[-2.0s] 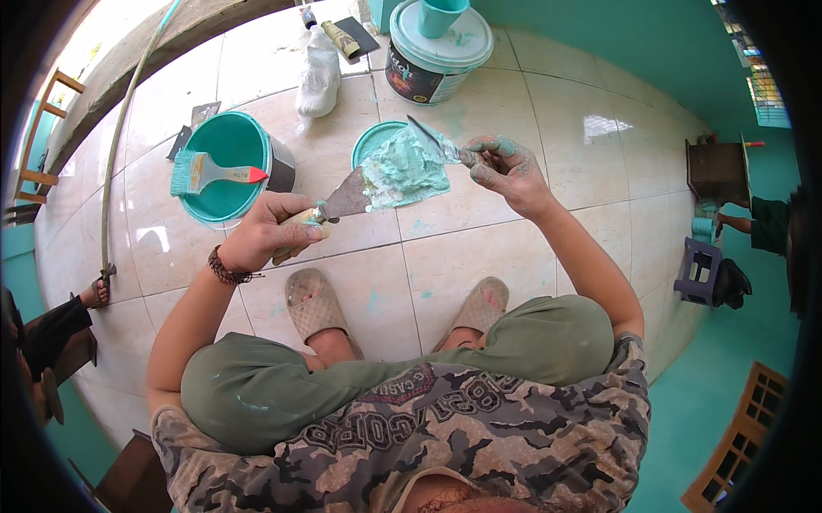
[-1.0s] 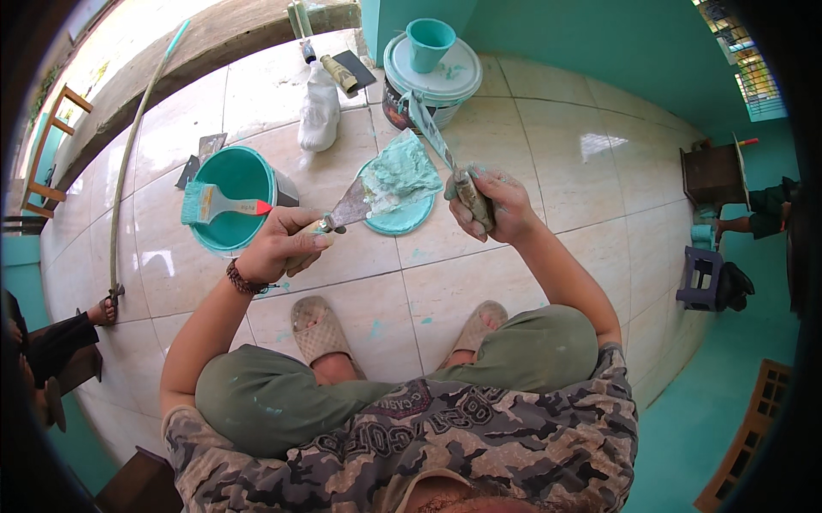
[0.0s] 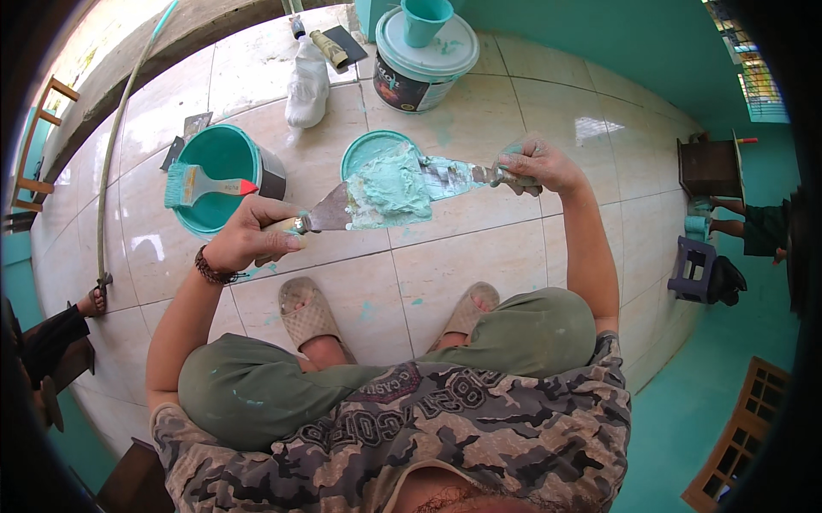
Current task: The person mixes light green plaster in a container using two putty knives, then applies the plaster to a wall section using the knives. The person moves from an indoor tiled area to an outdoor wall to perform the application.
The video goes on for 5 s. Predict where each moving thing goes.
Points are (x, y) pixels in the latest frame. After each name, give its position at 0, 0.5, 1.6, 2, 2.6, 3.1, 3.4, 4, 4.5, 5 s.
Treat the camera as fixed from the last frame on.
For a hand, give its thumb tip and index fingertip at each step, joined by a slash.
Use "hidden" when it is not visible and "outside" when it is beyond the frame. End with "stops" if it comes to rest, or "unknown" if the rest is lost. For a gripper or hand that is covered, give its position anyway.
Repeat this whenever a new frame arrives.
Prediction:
wide putty knife with yellowish handle: (333, 212) (332, 209) (329, 208) (315, 203) (327, 205) (325, 206) (317, 204) (328, 192) (342, 193) (330, 193)
narrow plaster-smeared putty knife: (480, 174) (466, 152) (459, 168) (496, 144) (455, 150) (476, 179) (480, 181) (492, 143) (441, 151) (447, 160)
left hand: (299, 246)/(311, 226) (300, 244)/(311, 228) (292, 247)/(306, 226) (280, 242)/(298, 222) (295, 243)/(305, 225) (290, 244)/(303, 225) (281, 242)/(298, 223) (295, 233)/(308, 217) (308, 232)/(320, 218) (296, 230)/(309, 217)
right hand: (500, 157)/(499, 181) (489, 170)/(487, 148) (480, 183)/(481, 164) (513, 158)/(511, 144) (492, 147)/(463, 173) (493, 193)/(489, 170) (495, 197)/(500, 170) (503, 167)/(481, 154) (468, 153)/(440, 176) (473, 160)/(454, 182)

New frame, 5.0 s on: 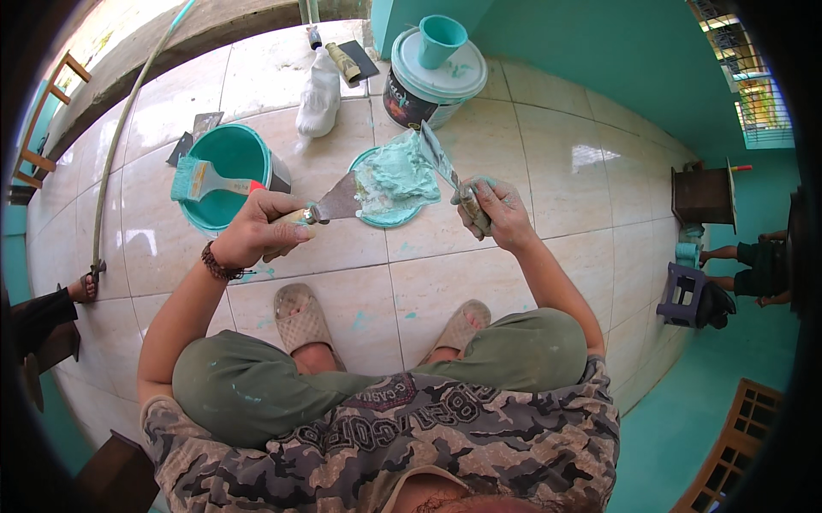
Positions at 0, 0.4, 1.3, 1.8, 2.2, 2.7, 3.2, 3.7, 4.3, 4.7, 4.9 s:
wide putty knife with yellowish handle: (340, 200) (319, 165) (309, 180) (300, 192) (291, 195) (299, 187) (334, 169) (346, 137) outside hidden hidden
narrow plaster-smeared putty knife: (452, 178) (488, 152) (440, 215) (412, 227) (405, 223) (432, 174) (433, 146) (431, 113) outside hidden hidden
left hand: (305, 232)/(317, 222) (300, 202)/(298, 194) (296, 211)/(285, 214) (285, 225)/(274, 228) (275, 230)/(266, 230) (285, 218)/(278, 216) (315, 203)/(308, 206) (328, 169)/(325, 171) (259, 47)/(262, 58) unknown
right hand: (477, 179)/(457, 199) (509, 171)/(491, 179) (452, 223)/(459, 226) (424, 235)/(429, 245) (417, 232)/(422, 240) (449, 186)/(452, 187) (459, 169)/(462, 147) (462, 140)/(460, 112) outside unknown

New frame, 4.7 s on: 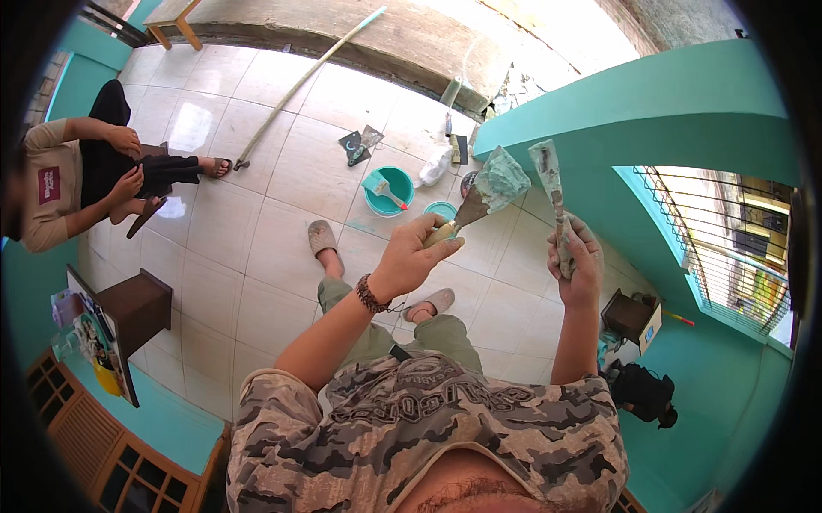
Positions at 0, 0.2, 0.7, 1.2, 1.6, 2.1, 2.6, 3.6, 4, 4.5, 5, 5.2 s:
wide putty knife with yellowish handle: (471, 208) (390, 164) outside outside hidden hidden hidden hidden hidden hidden hidden hidden
narrow plaster-smeared putty knife: (557, 200) (513, 141) outside outside hidden hidden hidden hidden hidden hidden hidden hidden
left hand: (457, 243)/(449, 234) (369, 205)/(366, 199) (235, 20)/(242, 23) outside unknown
right hand: (568, 235)/(559, 218) (529, 179)/(516, 159) outside outside unknown

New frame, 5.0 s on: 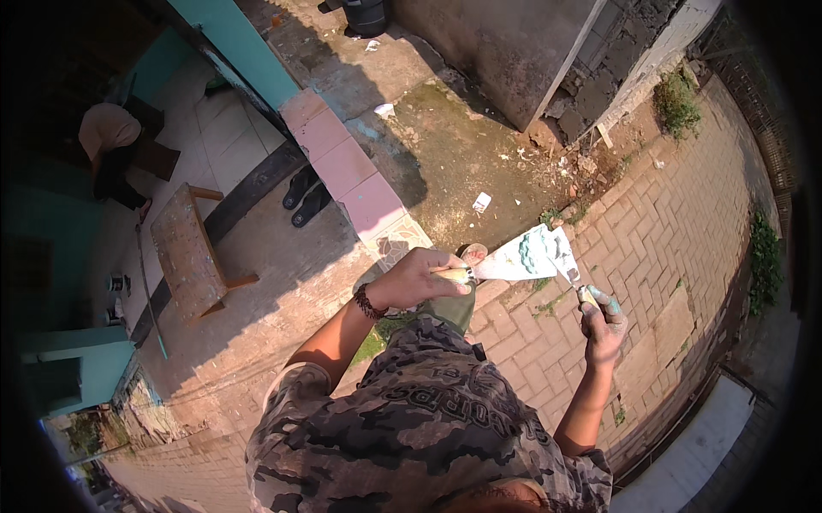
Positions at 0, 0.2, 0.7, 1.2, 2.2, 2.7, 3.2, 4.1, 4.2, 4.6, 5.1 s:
wide putty knife with yellowish handle: (493, 267) (498, 193) (449, 22) outside outside outside outside outside stops
narrow plaster-smeared putty knife: (573, 276) (574, 203) (509, 27) outside outside outside outside outside outside stops
left hand: (460, 292)/(466, 273) (475, 215)/(478, 202) (437, 33)/(436, 35) outside outside outside outside outside outside stops
right hand: (585, 307)/(588, 291) (592, 232)/(592, 219) (525, 36)/(523, 31) outside outside outside outside outside outside outside outside

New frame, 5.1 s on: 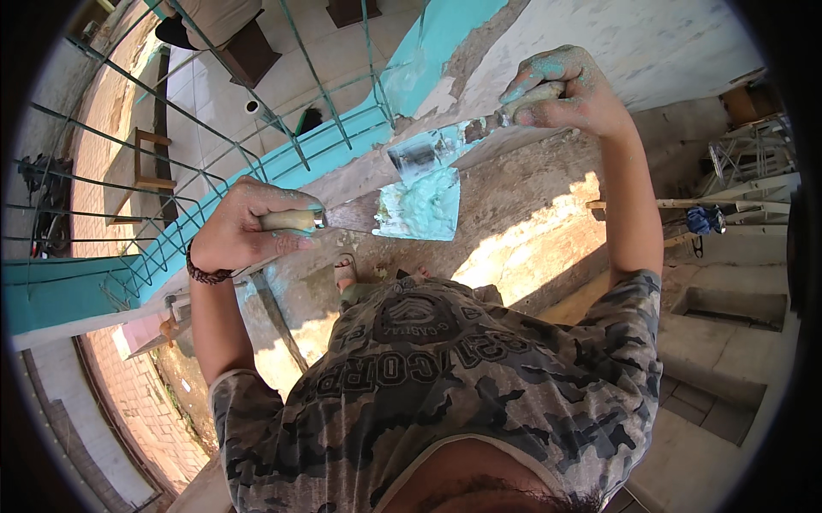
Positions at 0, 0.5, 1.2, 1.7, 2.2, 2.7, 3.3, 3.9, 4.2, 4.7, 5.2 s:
wide putty knife with yellowish handle: (355, 214) (345, 175) (353, 161) (348, 156) (371, 143) (373, 120) (355, 115) (314, 124) (286, 145) (261, 167) (260, 179)
narrow plaster-smeared putty knife: (479, 128) (526, 119) (529, 155) (529, 152) (550, 155) (569, 164) (506, 155) (440, 144) (408, 157) (360, 168) (358, 170)
left hand: (305, 247)/(313, 212) (299, 215)/(306, 180) (309, 200)/(317, 165) (309, 199)/(315, 169) (331, 189)/(340, 163) (340, 173)/(349, 156) (329, 163)/(337, 149) (289, 173)/(297, 157) (264, 192)/(271, 173) (244, 209)/(247, 184) (239, 220)/(235, 191)
right hand: (520, 122)/(511, 100) (570, 149)/(580, 119) (564, 184)/(559, 174) (557, 200)/(572, 178) (568, 210)/(560, 185) (582, 223)/(573, 197) (523, 204)/(513, 187) (459, 194)/(458, 177) (422, 204)/(423, 187) (377, 213)/(393, 191) (378, 209)/(391, 188)

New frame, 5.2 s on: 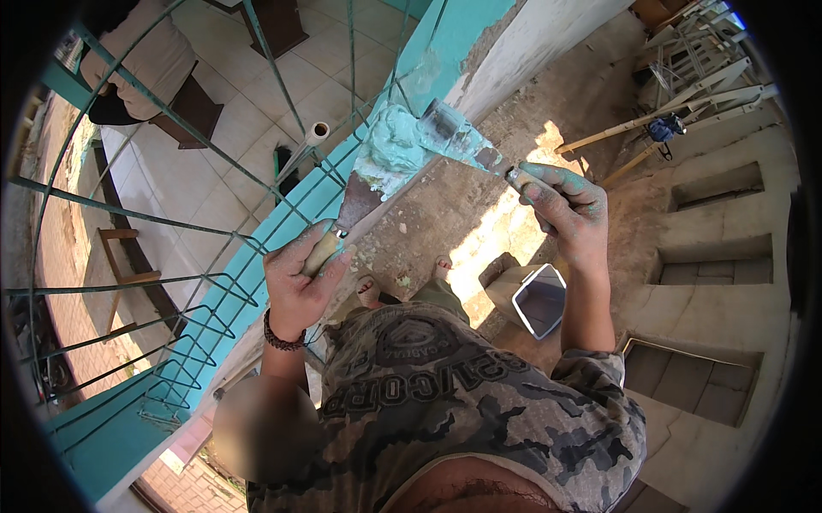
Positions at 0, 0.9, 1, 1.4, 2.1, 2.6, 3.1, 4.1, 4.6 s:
wide putty knife with yellowish handle: (358, 201) (386, 197) (389, 199) (393, 204) (410, 168) (456, 110) (477, 80) (482, 62) (484, 67)
narrow plaster-smeared putty knife: (491, 160) (511, 161) (506, 168) (496, 187) (536, 142) (620, 36) outside outside outside
left hand: (345, 256)/(328, 224) (336, 234)/(341, 200) (342, 232)/(346, 201) (346, 233)/(351, 208) (378, 207)/(381, 192) (439, 144)/(437, 140) (468, 111)/(464, 110) (467, 87)/(464, 86) (469, 92)/(468, 90)
right hand: (529, 187)/(525, 168) (549, 170)/(539, 152) (544, 170)/(532, 156) (529, 187)/(514, 179) (561, 170)/(535, 162) (637, 63)/(622, 53) outside outside outside

